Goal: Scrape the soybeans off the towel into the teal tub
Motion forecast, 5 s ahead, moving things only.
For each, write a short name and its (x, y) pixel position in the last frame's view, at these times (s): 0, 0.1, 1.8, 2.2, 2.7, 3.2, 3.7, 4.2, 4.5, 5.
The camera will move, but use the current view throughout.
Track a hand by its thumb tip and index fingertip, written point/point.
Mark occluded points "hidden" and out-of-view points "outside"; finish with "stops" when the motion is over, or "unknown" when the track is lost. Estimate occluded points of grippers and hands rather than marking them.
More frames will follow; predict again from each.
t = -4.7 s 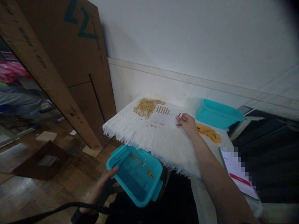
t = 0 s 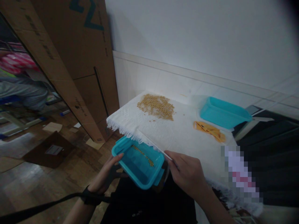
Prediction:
white slotted plastic scraper: (152, 144) (152, 144) (161, 116) (162, 114) (161, 117) (159, 118) (159, 126) (166, 128) (160, 136) (156, 146)
right hand: (170, 156)/(163, 154) (170, 158)/(163, 156) (171, 123)/(172, 127) (172, 122)/(174, 127) (171, 123)/(174, 129) (170, 121)/(167, 121) (171, 128)/(169, 129) (174, 139)/(172, 140) (170, 146)/(167, 146) (172, 158)/(164, 157)

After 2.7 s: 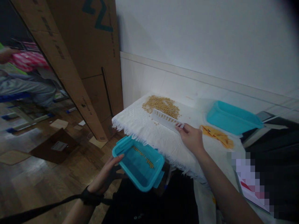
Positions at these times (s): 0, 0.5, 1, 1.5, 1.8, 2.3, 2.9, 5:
teal tub with side latches: (138, 163) (138, 163) (139, 163) (139, 163) (139, 161) (138, 160) (137, 160) (122, 173)
white slotted plastic scraper: (167, 119) (164, 120) (164, 128) (172, 131) (166, 139) (163, 149) (157, 140) (166, 117)
left hand: (124, 153)/(127, 151) (124, 153)/(127, 150) (124, 153)/(128, 150) (125, 153)/(128, 150) (125, 152)/(127, 148) (124, 150)/(123, 145) (122, 149)/(124, 146) (109, 160)/(108, 156)
right hand: (177, 126)/(179, 132) (176, 124)/(173, 124) (177, 132)/(174, 132) (181, 143)/(178, 144) (177, 150)/(173, 149) (179, 163)/(170, 161) (175, 148)/(166, 146) (170, 122)/(168, 124)

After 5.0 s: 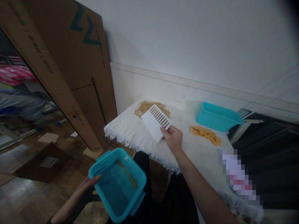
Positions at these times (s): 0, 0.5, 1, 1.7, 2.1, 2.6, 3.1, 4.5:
teal tub with side latches: (118, 184) (125, 177) (132, 170) stops
white slotted plastic scraper: (156, 122) (154, 126) (158, 124) (150, 124) (154, 125) (161, 116) (153, 116) (146, 122)
left hand: (102, 171)/(102, 167) (101, 169)/(107, 161) (112, 166)/(114, 158) (113, 163)/(116, 157) (114, 164)/(116, 159) stops
right hand: (160, 126)/(160, 128) (157, 131)/(156, 132) (162, 130)/(160, 131) (155, 130)/(154, 130) (158, 128)/(158, 130) (164, 119)/(165, 119) (157, 121)/(158, 120) (159, 122)/(152, 121)

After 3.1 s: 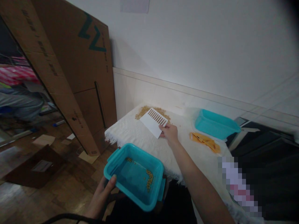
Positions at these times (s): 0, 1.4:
white slotted plastic scraper: (154, 122) (148, 127)

